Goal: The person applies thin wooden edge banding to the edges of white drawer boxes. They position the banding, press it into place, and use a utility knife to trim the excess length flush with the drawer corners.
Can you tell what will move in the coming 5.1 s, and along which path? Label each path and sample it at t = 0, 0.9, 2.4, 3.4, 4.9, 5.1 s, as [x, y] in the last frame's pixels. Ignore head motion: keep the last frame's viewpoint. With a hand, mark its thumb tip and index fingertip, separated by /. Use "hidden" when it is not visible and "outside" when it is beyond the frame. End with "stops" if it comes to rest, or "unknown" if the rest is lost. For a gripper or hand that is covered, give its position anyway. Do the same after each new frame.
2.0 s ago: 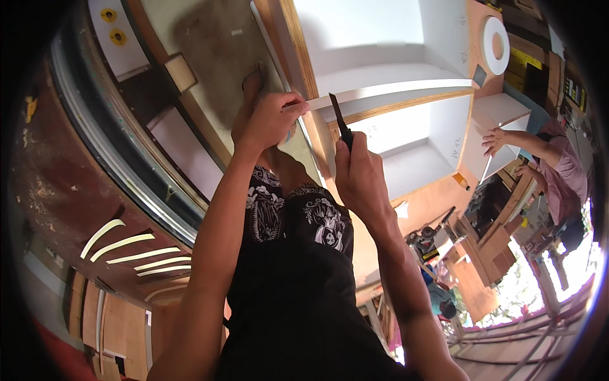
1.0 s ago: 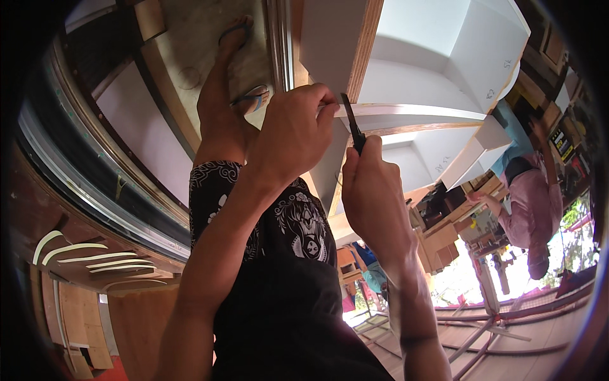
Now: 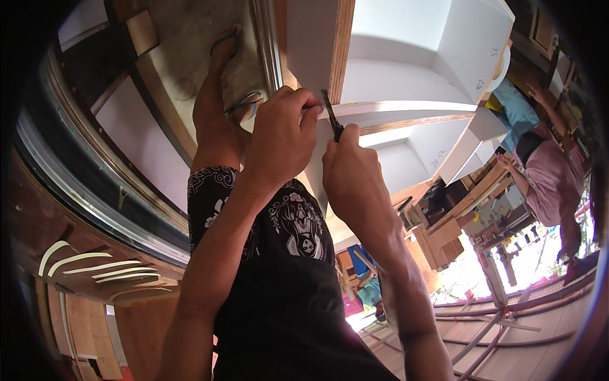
black utility knife: [338, 131] [344, 147] [370, 173] [365, 217] [248, 219] [253, 190]
short white edge banding piece: [320, 111] [311, 113] [287, 116] [302, 149] hidden hidden
left hand: [318, 106]/[313, 107] [317, 105]/[312, 108] [300, 110]/[306, 114] [299, 148]/[306, 130] [300, 5]/outside [347, 105]/[375, 115]
right hand: [331, 145]/[344, 152] [335, 161]/[351, 166] [355, 181]/[360, 178] [360, 225]/[353, 223] [249, 224]/[236, 225] [252, 191]/[238, 187]

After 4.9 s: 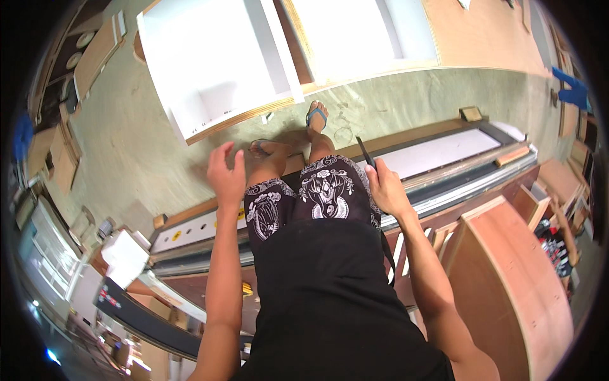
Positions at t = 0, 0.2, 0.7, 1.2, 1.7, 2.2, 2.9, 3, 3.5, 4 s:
black utility knife: [370, 162] [353, 151] [308, 158] [285, 136] [288, 128] [289, 121] [296, 110] stops
left hand: [242, 152]/[234, 143] [278, 116]/[279, 96] [306, 105]/[313, 99] [298, 101]/[306, 91] [309, 100]/[312, 93] [302, 97]/[304, 92] [291, 116]/[291, 94] [291, 111]/[290, 98] [297, 108]/[285, 104] [294, 109]/[284, 102]
right hand: [368, 166]/[374, 170] [347, 156]/[349, 159] [307, 161]/[300, 153] [291, 137]/[282, 127] [285, 131]/[292, 125] [282, 122]/[291, 120] [290, 111]/[299, 111] [285, 110]/[298, 108] [284, 109]/[295, 109] [288, 112]/[295, 110]

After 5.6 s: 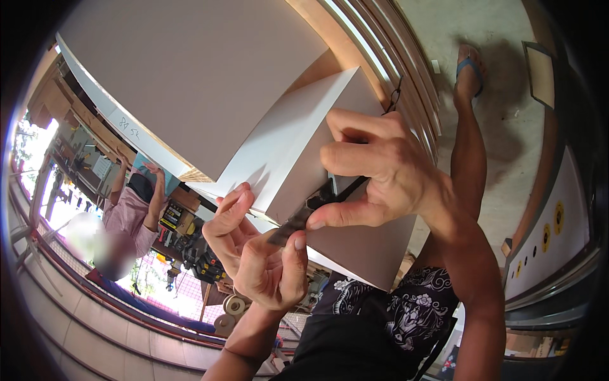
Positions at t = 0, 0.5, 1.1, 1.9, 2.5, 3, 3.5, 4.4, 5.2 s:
black utility knife: [321, 198] [328, 197] [325, 195] [317, 190] [318, 189] [320, 194] [320, 193] [316, 191] [329, 159]
left hand: [295, 234]/[284, 236] [300, 237]/[288, 238] [299, 233]/[288, 244] [288, 223]/[281, 248] [287, 224]/[281, 226] [290, 235]/[283, 232] [288, 232]/[280, 238] [279, 228]/[275, 211] [285, 215]/[255, 208]
right hand: [315, 227]/[334, 172] [322, 226]/[340, 172] [320, 223]/[335, 170] [312, 214]/[328, 163] [312, 217]/[327, 161] [313, 223]/[327, 168] [311, 219]/[328, 168] [307, 220]/[320, 163] [305, 188]/[355, 148]

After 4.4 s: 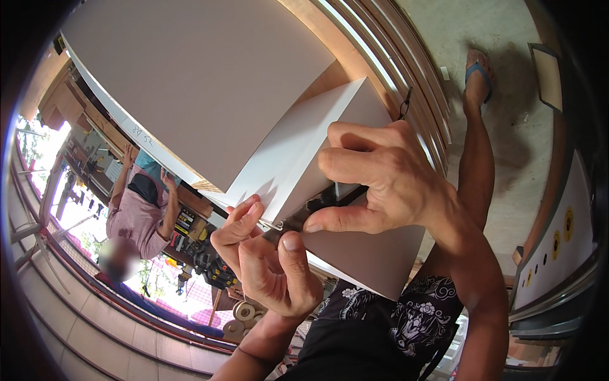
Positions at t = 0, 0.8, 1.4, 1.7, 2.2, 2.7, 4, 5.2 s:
black utility knife: [322, 201] [334, 170] [331, 206] [328, 203] [327, 191] [328, 192] [332, 194] [377, 238]
left hand: [285, 237]/[281, 220] [290, 224]/[262, 217] [205, 241]/[222, 206] [303, 249]/[242, 204] [308, 241]/[252, 215] [305, 229]/[261, 218] [303, 230]/[265, 219] [304, 213]/[264, 193]
right hand: [313, 229]/[326, 175] [310, 199]/[360, 159] [320, 231]/[344, 178] [319, 231]/[341, 176] [322, 219]/[332, 160] [320, 221]/[353, 160] [324, 220]/[339, 160] [368, 258]/[389, 226]

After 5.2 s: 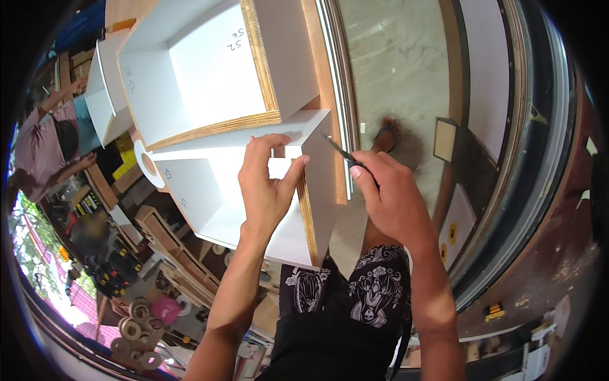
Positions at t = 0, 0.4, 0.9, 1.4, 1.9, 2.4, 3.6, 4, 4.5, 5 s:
black utility knife: [355, 162] [325, 157] [314, 154] [317, 156] [380, 151] [431, 257] [563, 225] [554, 239] [543, 215] [522, 240]
left hand: [303, 158]/[284, 140] [297, 154]/[294, 139] [289, 152]/[291, 143] [298, 158]/[294, 143] [292, 153]/[285, 147] [300, 134]/[294, 132] [578, 136]/[571, 136] [558, 146]/[549, 143] [564, 148]/[558, 124] [542, 132]/[555, 109]
right hand: [355, 166]/[357, 161] [327, 165]/[341, 165] [319, 163]/[340, 168] [324, 164]/[343, 169] [375, 175]/[380, 178] [420, 259]/[433, 256] [570, 203]/[564, 201] [560, 218]/[555, 215] [550, 200]/[545, 195] [527, 227]/[516, 228]

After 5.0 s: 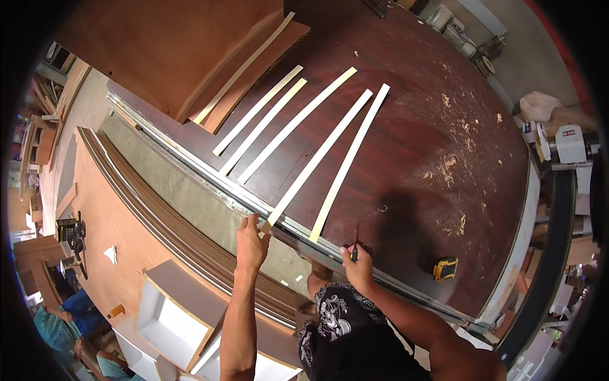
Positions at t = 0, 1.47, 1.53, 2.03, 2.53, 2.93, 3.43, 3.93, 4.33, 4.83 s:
black utility knife: [355, 251] [363, 274] [361, 273] hidden hidden hidden hidden [398, 286] [403, 285] [385, 285]
long cream edge banding strip: [294, 122] [294, 113] [283, 114] [86, 351] outside outside outside hidden hidden hidden
left hand: [269, 233]/[260, 215] [244, 153]/[242, 153] [240, 151]/[236, 148] outside/[161, 379] outside outside outside outside [260, 372]/[263, 372] [304, 357]/[304, 352]
right hand: [341, 248]/[344, 253] [348, 277]/[357, 274] [350, 277]/[358, 273] [352, 277]/[361, 260] [354, 300]/[364, 280] [351, 321]/[359, 303] [360, 316]/[368, 301] [391, 293]/[396, 281] [396, 292]/[399, 281] [378, 293]/[385, 289]

